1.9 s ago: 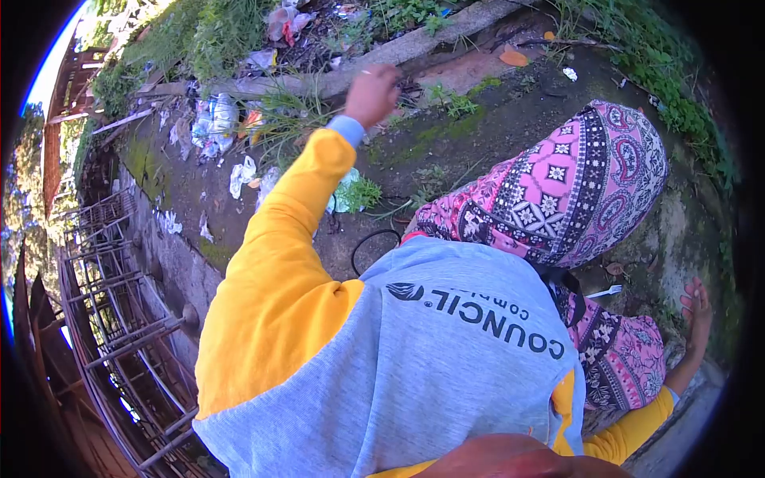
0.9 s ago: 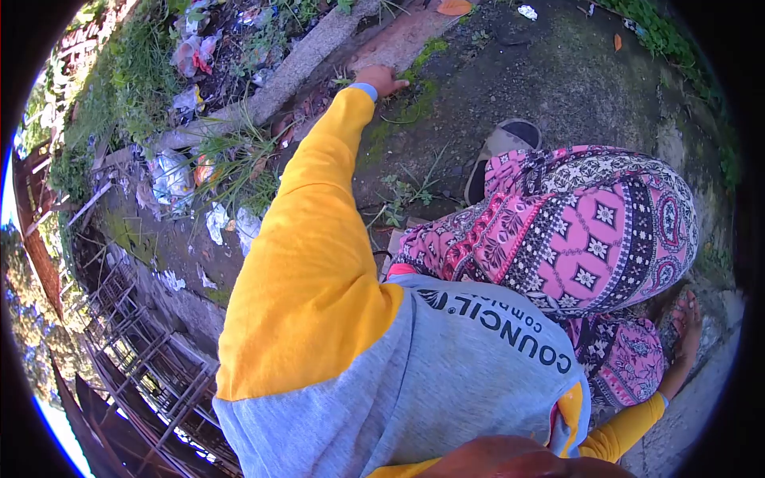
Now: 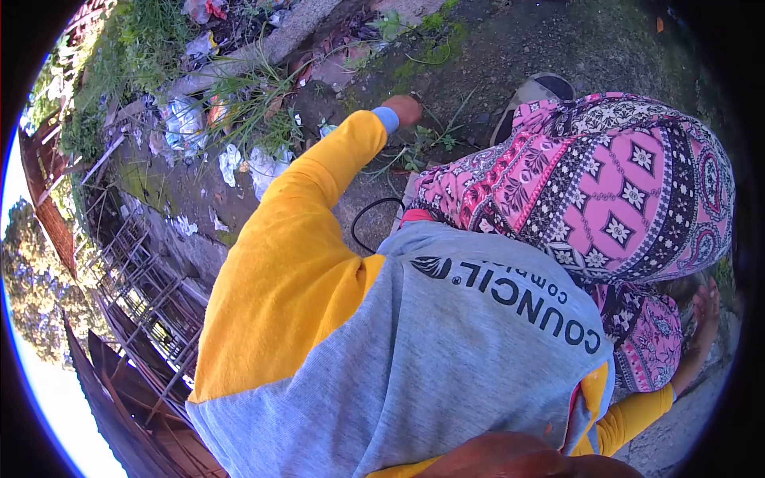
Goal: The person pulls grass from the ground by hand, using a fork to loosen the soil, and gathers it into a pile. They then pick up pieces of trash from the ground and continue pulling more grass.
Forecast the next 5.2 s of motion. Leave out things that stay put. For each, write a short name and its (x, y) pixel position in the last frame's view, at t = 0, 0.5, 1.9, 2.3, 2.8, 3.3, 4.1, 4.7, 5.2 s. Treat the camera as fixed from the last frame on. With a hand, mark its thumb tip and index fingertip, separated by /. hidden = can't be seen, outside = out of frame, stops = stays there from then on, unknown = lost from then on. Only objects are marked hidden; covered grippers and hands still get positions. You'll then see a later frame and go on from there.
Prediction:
bunch of thin leafy weeds: (418, 146) (415, 147) (390, 151) (396, 150) (429, 143) (426, 138) (423, 30) (402, 36) (402, 20)
left hand: (418, 116)/(412, 114) (414, 161)/(407, 162) (398, 143)/(389, 150) (404, 153)/(398, 157) (437, 159)/(457, 152) (434, 153)/(433, 145) (419, 34)/(420, 31) (405, 28)/(395, 29) (405, 12)/(400, 12)
right hand: (715, 291)/(712, 278) (713, 289)/(710, 275) (716, 285)/(712, 270) (717, 283)/(713, 271) (713, 286)/(712, 274) (712, 286)/(711, 273) (717, 285)/(713, 274) (695, 317)/(695, 311) (704, 308)/(706, 300)

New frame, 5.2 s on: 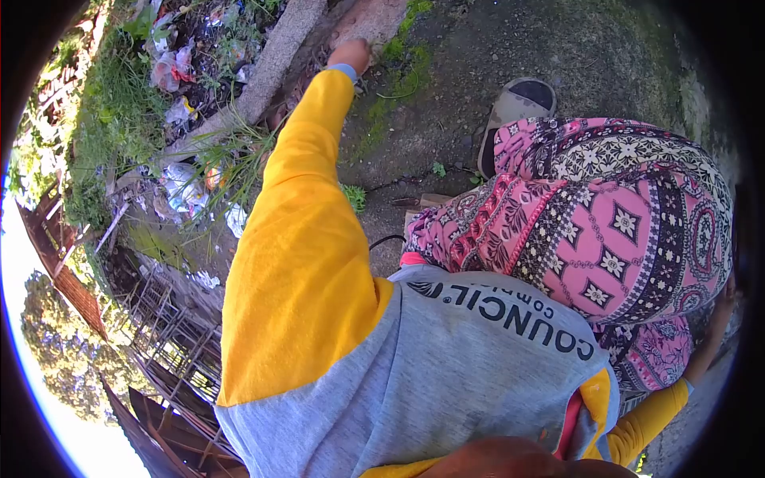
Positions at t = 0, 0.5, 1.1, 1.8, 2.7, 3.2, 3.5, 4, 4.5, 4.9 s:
bunch of thin leafy weeds: (362, 59) (348, 87) (331, 77) (309, 64) (264, 52) (239, 46) hidden hidden hidden hidden
left hand: (364, 45)/(360, 45) (364, 66)/(349, 71) (338, 86)/(339, 83) (320, 64)/(306, 73) (341, 100)/(334, 95) (244, 64)/(234, 64) (204, 73)/(170, 63) (364, 204)/(345, 193) (354, 197)/(351, 197) (352, 199)/(351, 199)
right hand: (717, 283)/(719, 272) (708, 296)/(710, 287) (707, 305)/(709, 297) (705, 306)/(706, 298) (706, 311)/(707, 302) (712, 284)/(712, 274) (716, 264)/(716, 254) (718, 258)/(718, 248) stops

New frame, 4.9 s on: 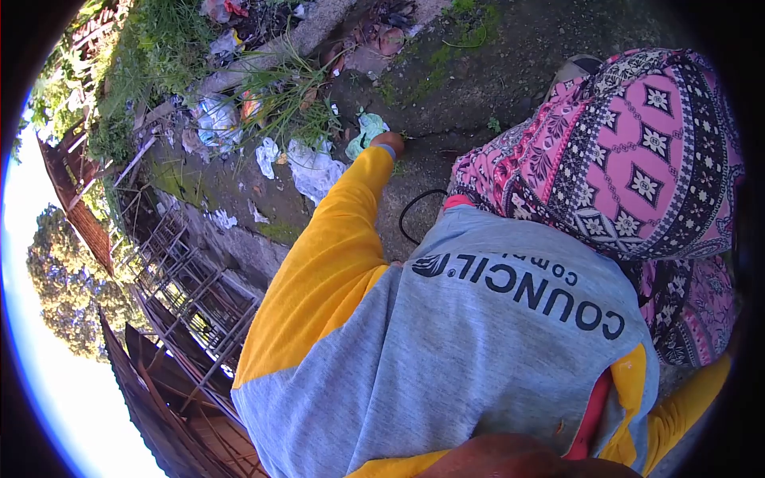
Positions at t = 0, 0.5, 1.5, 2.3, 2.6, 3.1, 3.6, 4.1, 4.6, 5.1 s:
bushy green weed: (387, 136) (336, 52) hidden hidden hidden hidden hidden hidden hidden hidden
left hand: (394, 144)/(392, 146) (341, 64)/(333, 63) (436, 135)/(433, 135) (490, 134)/(485, 135) (269, 31)/(263, 37) (543, 3)/outside outside outside outside unknown

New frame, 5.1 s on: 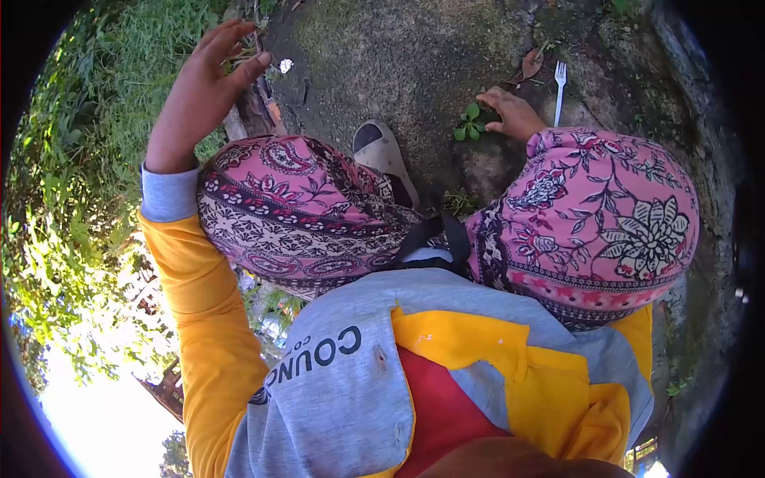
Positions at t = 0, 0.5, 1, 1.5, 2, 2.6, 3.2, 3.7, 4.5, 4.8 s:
low wooden stool: (408, 266) (408, 266) (408, 266) (408, 266) (408, 266) (408, 266) (408, 266) (408, 266) (402, 259) (393, 275)
round-leaved weed: (470, 122) (462, 126) (467, 136) (553, 93) outside (643, 21) (543, 15) hidden hidden hidden
left hand: (261, 53)/(251, 22) (291, 59)/(284, 34) (279, 71)/(279, 47) (266, 75)/(268, 52) (259, 48)/(253, 14) (241, 82)/(238, 56) (189, 170)/(183, 148) (306, 266)/(301, 260) (364, 283)/(360, 281) (374, 299)/(373, 298)
right hand: (490, 120)/(485, 99) (471, 125)/(468, 117) (474, 141)/(471, 137) (556, 101)/(553, 95) outside/(596, 1) (617, 12)/(622, 13) (550, 20)/(556, 18) unknown

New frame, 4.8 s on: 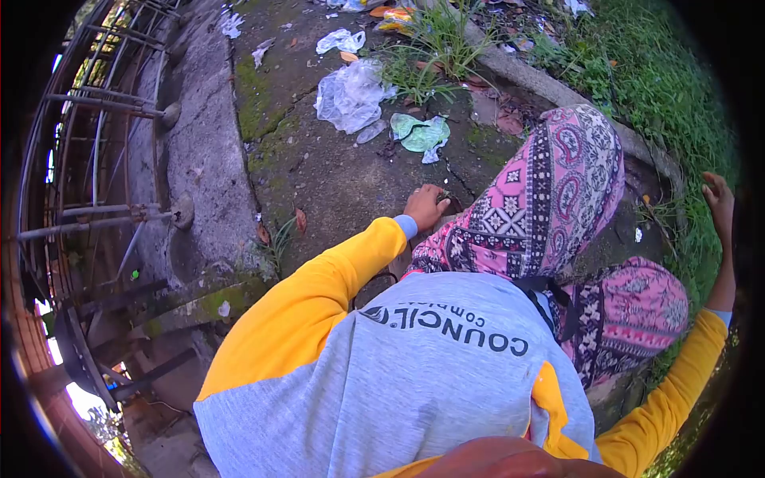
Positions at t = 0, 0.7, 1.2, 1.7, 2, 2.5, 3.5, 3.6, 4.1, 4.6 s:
pale green plastic bag: (421, 134) (421, 134) (421, 134) (429, 137) (393, 106) (377, 96) hidden hidden hidden hidden
low wooden stool: (446, 210) (401, 236) stops
left hand: (446, 201)/(439, 190) (383, 138)/(381, 137) (400, 116)/(395, 113) (416, 127)/(416, 121) (376, 99)/(372, 94) (363, 89)/(359, 85) outside (325, 19)/(319, 14) (378, 95)/(372, 79) (367, 85)/(362, 84)
right hand: (708, 187)/(708, 175) (632, 111)/(626, 95) (673, 151)/(670, 142) (674, 172)/(674, 165) (675, 162)/(676, 153) (675, 176)/(674, 159) (661, 168)/(659, 159) (663, 171)/(661, 163) (657, 174)/(655, 162) (652, 167)/(650, 155)

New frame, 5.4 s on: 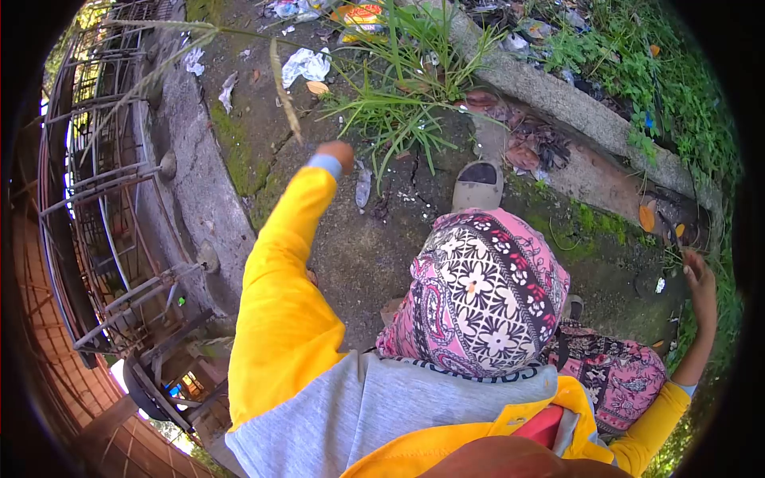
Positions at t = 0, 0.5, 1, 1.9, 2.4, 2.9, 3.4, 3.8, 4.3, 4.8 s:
tuft of long grass: (406, 129) (406, 129) (400, 119) (381, 148) (397, 117) (390, 160) (371, 123) (369, 118) (390, 163) (369, 122)
left hand: (346, 158)/(343, 157) (427, 143)/(433, 131) (407, 125)/(402, 122) (416, 148)/(415, 137) (416, 116)/(413, 116) (429, 160)/(424, 153) (391, 118)/(386, 115) (387, 111)/(383, 109) (411, 162)/(404, 152) (377, 118)/(372, 113)
right hand: (688, 269)/(690, 253) (685, 268)/(687, 252) (683, 248)/(684, 232) (686, 268)/(688, 247) (685, 266)/(687, 249) (685, 250)/(685, 233) (682, 246)/(683, 228) (681, 255)/(682, 237) (685, 261)/(684, 241) (682, 253)/(681, 234)

